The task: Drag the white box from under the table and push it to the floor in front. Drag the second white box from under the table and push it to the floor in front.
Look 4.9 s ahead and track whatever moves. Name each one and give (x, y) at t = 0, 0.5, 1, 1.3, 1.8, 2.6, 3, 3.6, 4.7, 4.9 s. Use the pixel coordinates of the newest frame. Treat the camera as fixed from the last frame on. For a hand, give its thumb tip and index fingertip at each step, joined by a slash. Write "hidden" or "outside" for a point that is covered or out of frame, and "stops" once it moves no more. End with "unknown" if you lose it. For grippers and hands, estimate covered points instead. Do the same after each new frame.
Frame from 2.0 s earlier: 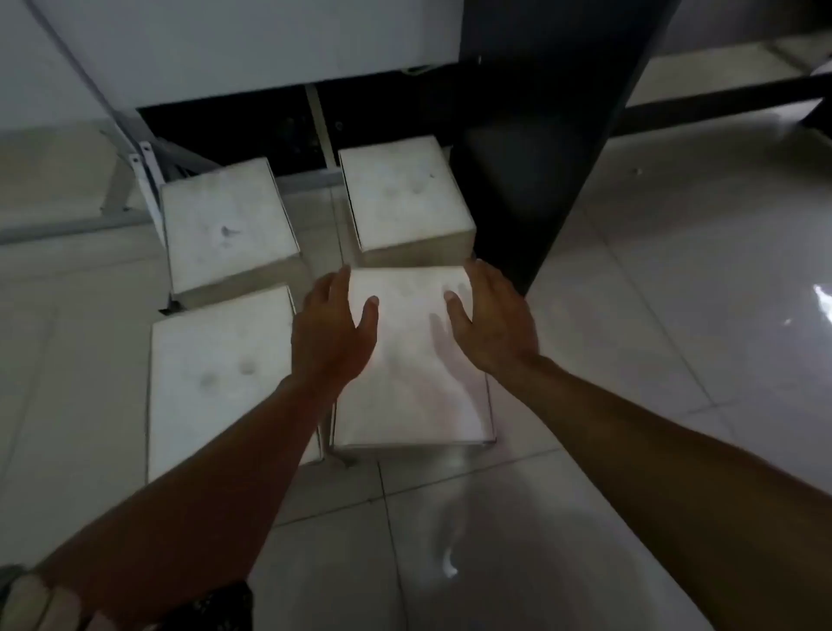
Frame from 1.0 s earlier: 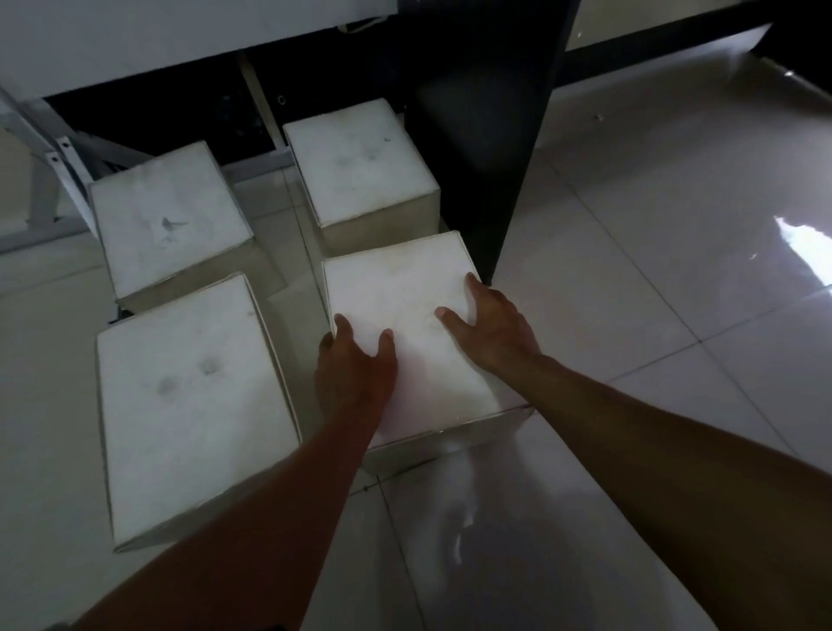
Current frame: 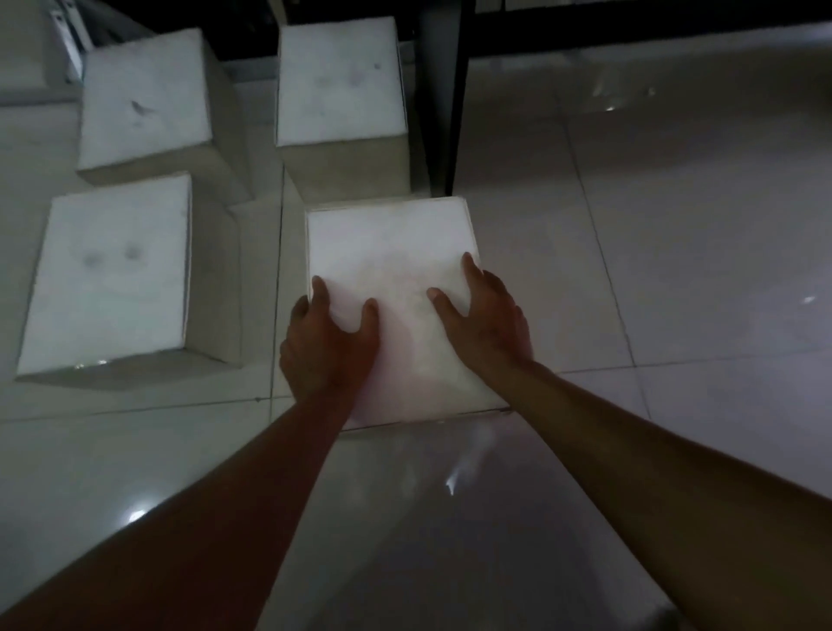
white cardboard box: (406, 312) (550, 316) (560, 306) (570, 304) (560, 271) (527, 171) (518, 146) (508, 194) stops
left hand: (369, 297)/(312, 272) (518, 305)/(457, 282) (535, 305)/(478, 276) (573, 395)/(532, 309) (538, 380)/(530, 283) (487, 239)/(501, 197) (479, 215)/(495, 170) (479, 225)/(477, 193) outside outside
right hand: (436, 286)/(472, 249) (578, 292)/(603, 255) (589, 287)/(612, 251) (586, 396)/(566, 316) (575, 372)/(558, 290) (529, 238)/(525, 194) (521, 210)/(518, 165) (525, 199)/(513, 183) (14, 187)/(38, 144) outside/(11, 141)

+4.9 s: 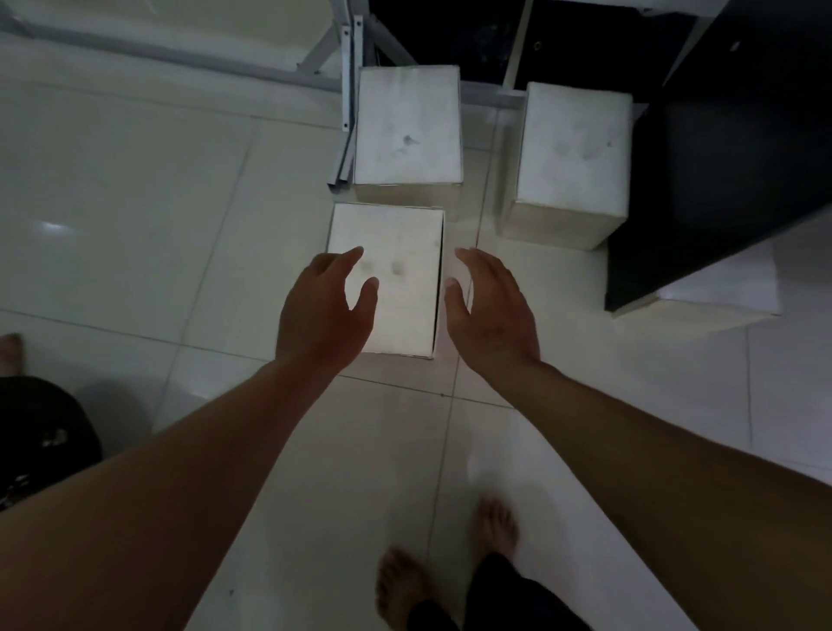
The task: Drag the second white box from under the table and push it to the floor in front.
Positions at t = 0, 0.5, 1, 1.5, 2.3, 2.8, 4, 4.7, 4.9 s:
white cardboard box with two dents: (387, 280) (387, 280) (386, 282) (404, 273) (588, 328) (702, 379) outside outside outside
left hand: (369, 278)/(356, 245) (358, 258)/(342, 233) (355, 265)/(320, 242) (369, 252)/(337, 220) (578, 302)/(544, 259) (724, 369)/(673, 329) outside outside outside/(829, 367)
right hand: (456, 280)/(461, 248) (419, 263)/(442, 237) (411, 269)/(448, 250) (433, 266)/(473, 246) (663, 338)/(713, 317) (814, 388)/outside outside outside outside

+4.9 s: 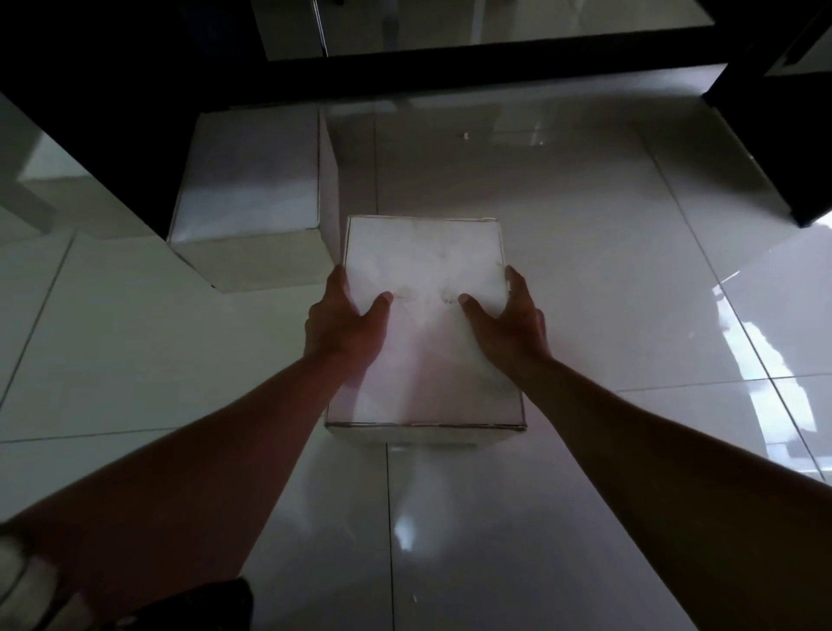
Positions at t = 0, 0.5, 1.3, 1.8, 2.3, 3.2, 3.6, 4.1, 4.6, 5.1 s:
white cardboard box with two dents: (426, 323) (419, 320) (411, 299) (404, 274) (398, 214) (391, 171) (390, 172) (392, 174) (391, 167) (391, 167)
left hand: (385, 289)/(339, 262) (390, 358)/(383, 291) (380, 408)/(366, 301) (376, 376)/(361, 277) (360, 283)/(357, 237) (340, 232)/(341, 187) (340, 241)/(342, 188) (338, 250)/(342, 196) (326, 232)/(323, 217) (94, 227)/(107, 210)
right hand: (468, 292)/(508, 262) (407, 389)/(419, 304) (425, 403)/(412, 301) (396, 372)/(409, 274) (390, 283)/(389, 220) (391, 234)/(380, 175) (377, 235)/(380, 176) (378, 240)/(380, 180) (355, 239)/(352, 189) (170, 235)/(161, 216)

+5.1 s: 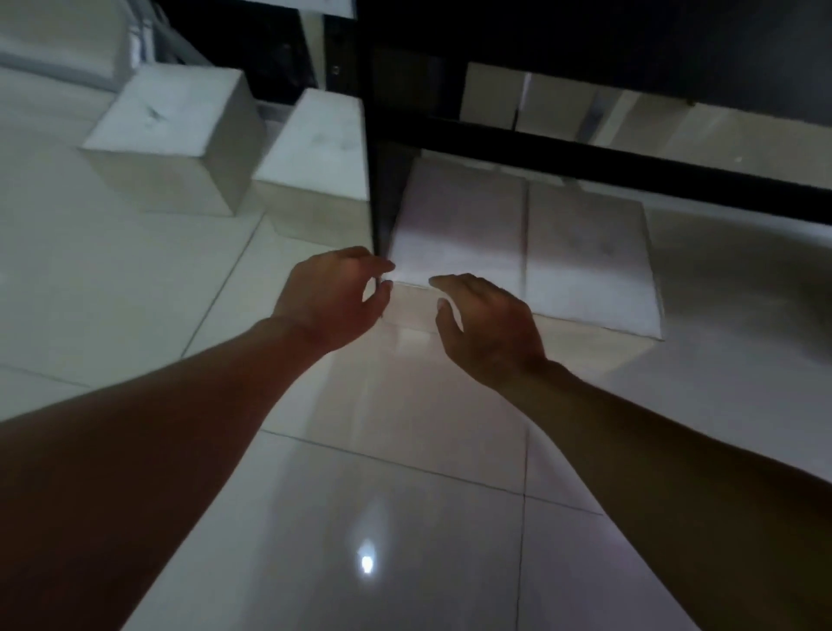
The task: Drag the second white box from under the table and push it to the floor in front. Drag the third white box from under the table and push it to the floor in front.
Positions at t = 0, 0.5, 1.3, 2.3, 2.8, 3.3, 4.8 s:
white cardboard box with a torn mark: (175, 134) (175, 134) (175, 134) (175, 134) (184, 126) (133, 80) outside
left hand: (388, 280)/(393, 263) (133, 145)/(140, 122) outside (135, 83)/(129, 74) (154, 88)/(129, 87) (95, 42)/(48, 27) outside
right hand: (446, 304)/(437, 281) (208, 158)/(202, 128) (32, 17)/outside (192, 80)/(225, 68) (197, 90)/(237, 78) (152, 40)/(187, 17) outside

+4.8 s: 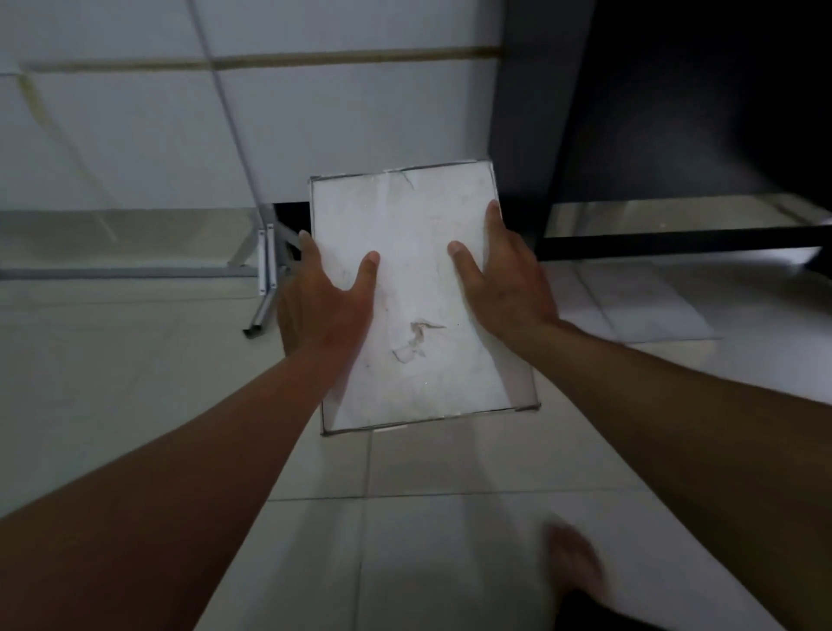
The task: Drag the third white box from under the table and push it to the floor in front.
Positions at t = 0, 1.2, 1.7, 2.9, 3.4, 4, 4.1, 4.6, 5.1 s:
white cardboard box with a torn mark: (416, 297) (759, 282) outside outside outside outside outside outside (806, 352)
left hand: (371, 249)/(304, 226) (785, 231)/(693, 215) outside/(761, 218) outside/(809, 367) outside/(788, 375) outside outside outside outside/(811, 370)
right hand: (459, 240)/(498, 196) outside outside outside outside outside outside outside outside

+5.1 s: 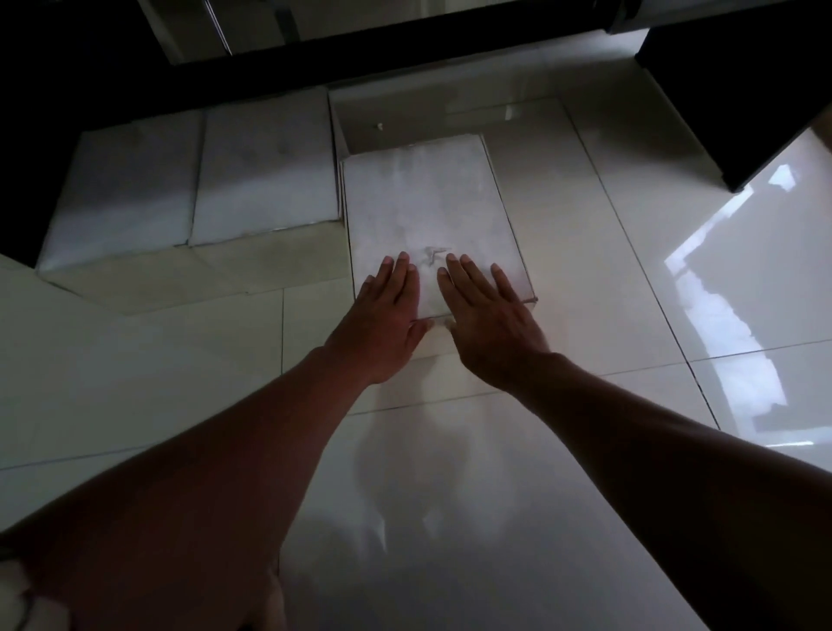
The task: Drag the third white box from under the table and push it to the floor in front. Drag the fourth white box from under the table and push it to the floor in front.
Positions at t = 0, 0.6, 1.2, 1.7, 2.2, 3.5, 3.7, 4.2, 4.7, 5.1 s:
white cardboard box with a torn mark: (429, 232) (417, 185) (412, 157) (408, 148) (410, 143) (410, 143) (410, 143) (410, 143) hidden hidden
left hand: (428, 318)/(411, 263) (407, 250)/(399, 216) (399, 216)/(393, 183) (400, 211)/(392, 177) (354, 203)/(350, 163) outside outside outside outside outside
right hand: (453, 318)/(445, 269) (432, 255)/(425, 209) (420, 222)/(416, 178) (422, 217)/(416, 172) (393, 197)/(386, 161) outside outside outside outside outside

